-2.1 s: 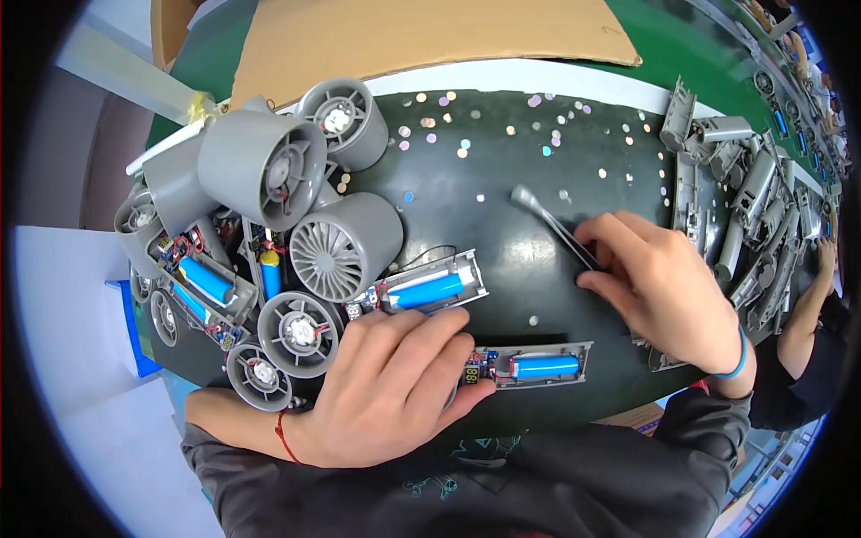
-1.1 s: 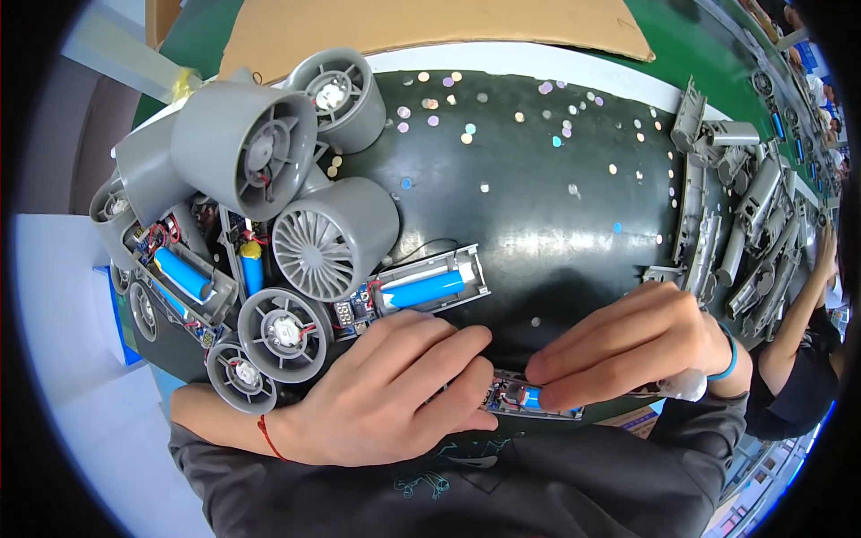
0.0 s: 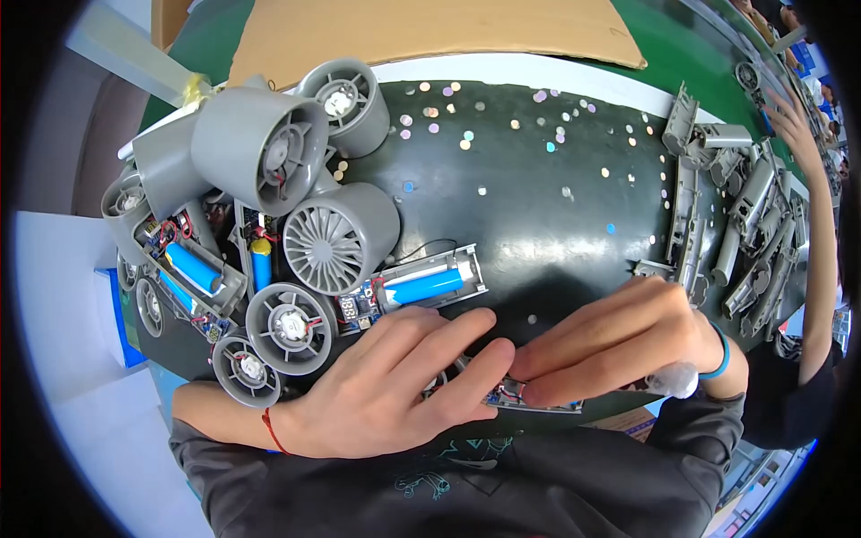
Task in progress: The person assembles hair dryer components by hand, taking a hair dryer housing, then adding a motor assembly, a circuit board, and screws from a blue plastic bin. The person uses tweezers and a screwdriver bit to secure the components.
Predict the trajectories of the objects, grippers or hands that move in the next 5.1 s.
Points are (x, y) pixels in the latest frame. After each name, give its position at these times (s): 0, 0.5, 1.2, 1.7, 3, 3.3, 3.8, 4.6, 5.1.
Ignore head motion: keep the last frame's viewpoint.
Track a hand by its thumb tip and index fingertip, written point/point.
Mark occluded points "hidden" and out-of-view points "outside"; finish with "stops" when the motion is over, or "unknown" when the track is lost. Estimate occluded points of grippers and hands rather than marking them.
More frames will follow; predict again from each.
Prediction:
metal tweezers with wrapped end: (648, 383) (625, 362) (604, 349) (592, 345) (554, 294) (527, 281) (565, 287) (532, 279) (646, 299)
gray dryer body with blue battery: (498, 393) (495, 392) (490, 384) (481, 384) (482, 385) (481, 386) (480, 383) (479, 384) (470, 373)
left hand: (480, 405)/(503, 341) (480, 404)/(509, 338) (480, 404)/(475, 344) (478, 409)/(466, 350) (476, 399)/(489, 349) (473, 402)/(479, 357) (475, 401)/(478, 360) (475, 400)/(477, 358) (465, 396)/(458, 361)
right hand: (567, 395)/(540, 397) (567, 392)/(530, 375) (551, 379)/(533, 365) (541, 379)/(521, 365) (520, 344)/(521, 343) (500, 350)/(516, 348) (528, 347)/(517, 324) (505, 340)/(521, 345) (599, 299)/(588, 270)

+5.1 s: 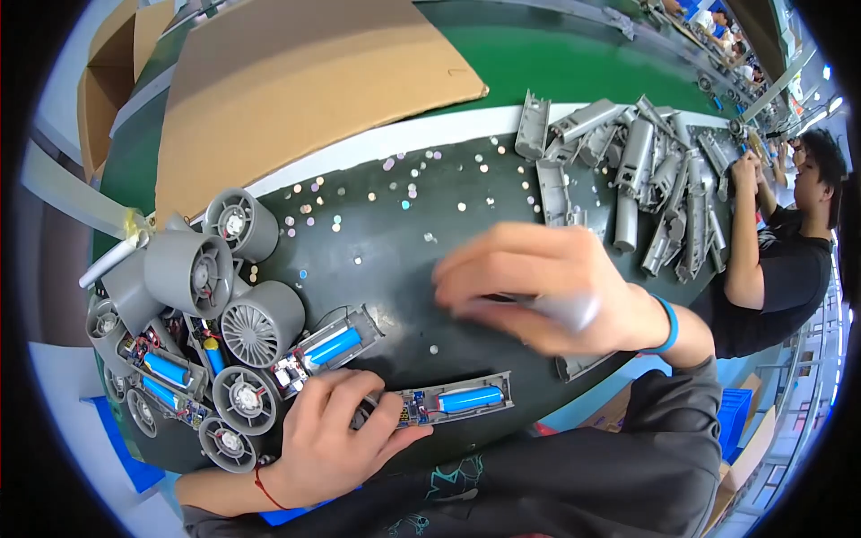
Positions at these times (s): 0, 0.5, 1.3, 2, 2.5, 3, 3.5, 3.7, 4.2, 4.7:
metal tweezers with wrapped end: (525, 301) (483, 271) stops
gray dryer body with blue battery: (409, 409) (425, 399) (395, 398) (418, 402) (402, 410) (409, 410) (395, 409) (383, 413) (375, 414) (421, 405)
gray plastic handle cover: (533, 126) (533, 126) (504, 114) (483, 399) (458, 386) (461, 396) (455, 385) (448, 392) (439, 385) (474, 376)
gray plastic handle cover: hidden (570, 322) (570, 322) (570, 322) (566, 322) (562, 322) (559, 322) (559, 268) (586, 259) (586, 259)
gray plastic handle cover: (549, 284) (549, 284) (549, 284) (549, 284) (549, 284) (549, 284) (553, 278) (557, 230) (572, 224) (572, 224)
gray plastic handle cover: (580, 267) (580, 267) (580, 267) (580, 267) (580, 267) (580, 267) (588, 234) (590, 194) (596, 199) (596, 199)
left hand: (416, 429)/(392, 400) (432, 420)/(402, 393) (402, 415)/(379, 385) (420, 429)/(405, 370) (418, 424)/(390, 379) (420, 426)/(394, 382) (415, 419)/(384, 380) (408, 420)/(379, 385) (386, 410)/(363, 377) (421, 427)/(423, 377)
right hand: (480, 316)/(455, 296) outside (532, 180)/(498, 148) (523, 423)/(511, 360) (495, 410)/(481, 366) (496, 417)/(479, 357) (549, 333)/(549, 277) (559, 273)/(553, 235) (448, 419)/(426, 385) (495, 403)/(461, 360)

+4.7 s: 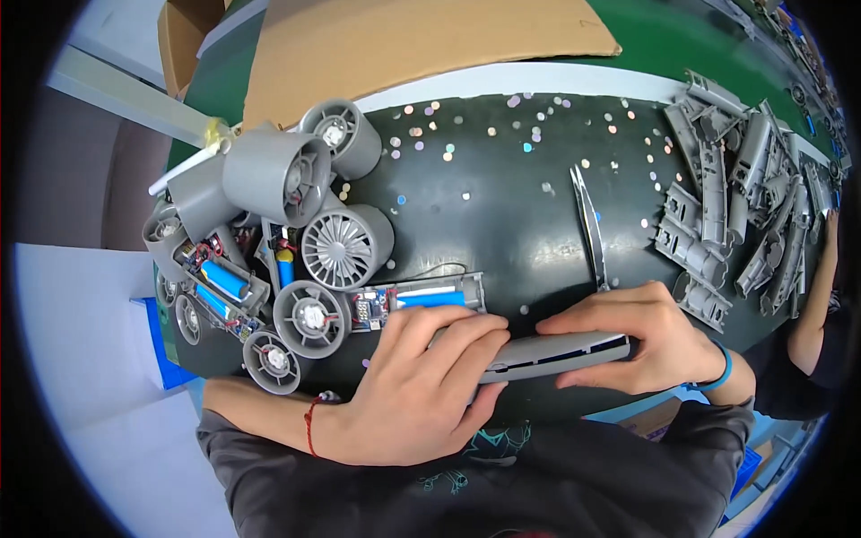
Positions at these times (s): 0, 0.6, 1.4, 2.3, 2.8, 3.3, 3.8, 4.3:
gray dryer body with blue battery: (487, 366) (489, 365) (490, 368) (507, 388) (532, 379) outside hidden hidden
gray dryer body with blue battery: (370, 308) (370, 308) (370, 308) (370, 308) (370, 308) (405, 286) (393, 320) (454, 340)
gray plastic handle cover: (552, 350) (553, 357) (549, 367) (554, 374) (579, 368) outside hidden hidden
left hand: (478, 389)/(499, 337) (473, 395)/(491, 345) (501, 386)/(509, 352) (508, 412)/(469, 400) (496, 409)/(497, 399) (485, 371)/(488, 315) (484, 420)/(490, 393) (467, 372)/(478, 315)
right hand: (561, 384)/(544, 329) (551, 391)/(537, 337) (536, 395)/(533, 345) (538, 381)/(536, 372) (585, 395)/(542, 359) outside (464, 368)/(423, 306) (546, 339)/(544, 266)

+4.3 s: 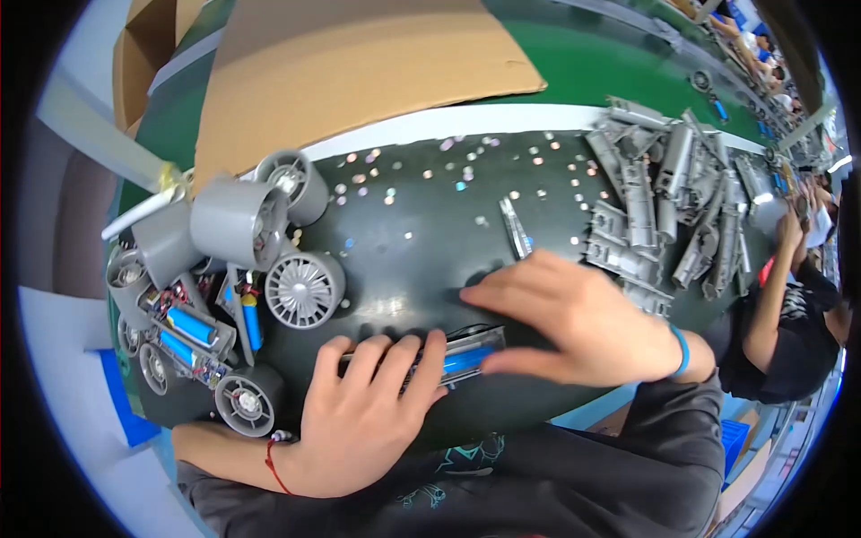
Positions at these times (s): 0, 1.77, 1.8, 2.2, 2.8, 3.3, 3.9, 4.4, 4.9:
gray dryer body with blue battery: (410, 369) (430, 381) (430, 382) (425, 384) (431, 376) (410, 368) (413, 377) stops
left hand: (429, 395)/(429, 341) (425, 390)/(444, 379) (425, 390)/(444, 380) (419, 393)/(436, 390) (424, 388)/(426, 387) (428, 387)/(421, 353) (426, 395)/(419, 396) (434, 395)/(414, 374) (424, 393)/(414, 370)
right hand: (496, 352)/(482, 287) (495, 376)/(486, 342) (495, 375)/(486, 343) (508, 373)/(487, 357) (521, 367)/(495, 347) (503, 372)/(495, 358) (513, 371)/(508, 354) (505, 364)/(500, 352) (510, 361)/(494, 346)

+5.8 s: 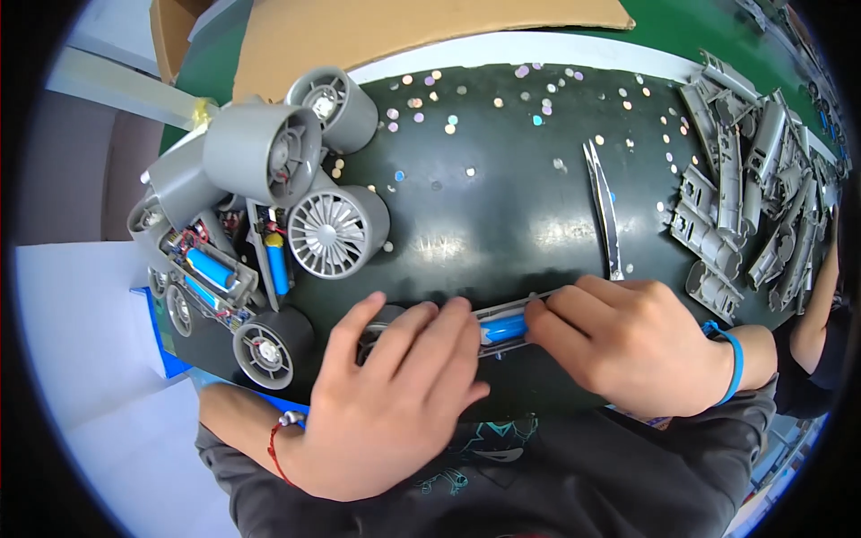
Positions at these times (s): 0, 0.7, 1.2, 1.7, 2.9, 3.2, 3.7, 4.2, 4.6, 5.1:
gray dryer body with blue battery: (451, 336) (478, 332) (481, 331) (481, 330) (480, 337) (474, 338) (480, 339) (471, 345) stops
gray plastic handle cover: (705, 242) (693, 232) (684, 226) (662, 221) (521, 344) (497, 343) (524, 344) (547, 343) (551, 345) (542, 352)
left hand: (459, 389)/(454, 336) (453, 357)/(452, 322) (469, 350)/(456, 326) (468, 356)/(457, 322) (480, 352)/(479, 294) (487, 360)/(463, 303) (477, 363)/(463, 308) (478, 366)/(462, 315) (467, 366)/(490, 321) (447, 363)/(462, 322)
right hand: (559, 345)/(550, 319) (627, 300)/(635, 258) (687, 262)/(681, 234) (663, 258)/(659, 204) (559, 361)/(520, 317) (540, 363)/(506, 325) (539, 373)/(523, 300) (563, 389)/(552, 321) (564, 387)/(554, 320) (554, 382)/(549, 318)

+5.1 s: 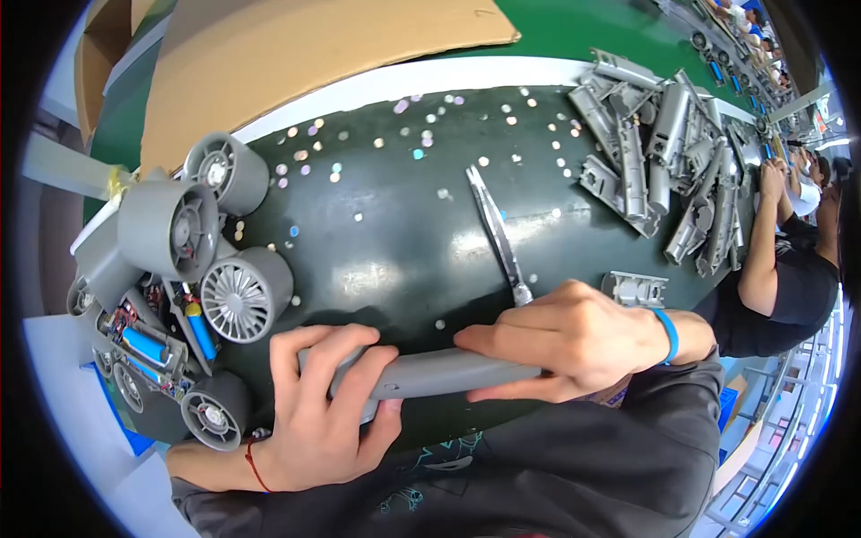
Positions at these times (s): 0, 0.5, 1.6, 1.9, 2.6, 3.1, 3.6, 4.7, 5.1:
gray dryer body with blue battery: (393, 378) (423, 390) (423, 392) (423, 354) (690, 96) (516, 6) outside hidden hidden
gray plastic handle cover: (464, 370) (478, 381) (490, 358) (489, 333) (624, 103) (526, 78) hidden hidden hidden
gray dryer body with radial grille: (245, 295) (245, 295) (245, 295) (245, 295) (245, 295) (245, 295) (245, 295) (303, 152) (346, 136)
gray dryer body with blue battery: hidden hidden hidden hidden hidden hidden hidden (490, 139) (455, 388)
left hand: (380, 396)/(382, 356) (422, 403)/(416, 362) (462, 393)/(440, 354) (435, 386)/(354, 312) (452, 412)/(466, 381) (461, 394)/(465, 375) (471, 394)/(481, 367) (318, 323)/(323, 255) (421, 388)/(382, 283)
right hand: (485, 395)/(463, 338) (481, 404)/(463, 357) (504, 277)/(500, 329) (506, 294)/(495, 297) (773, 184)/(779, 43) outside outside (604, 68)/(518, 77) (475, 305)/(428, 243)

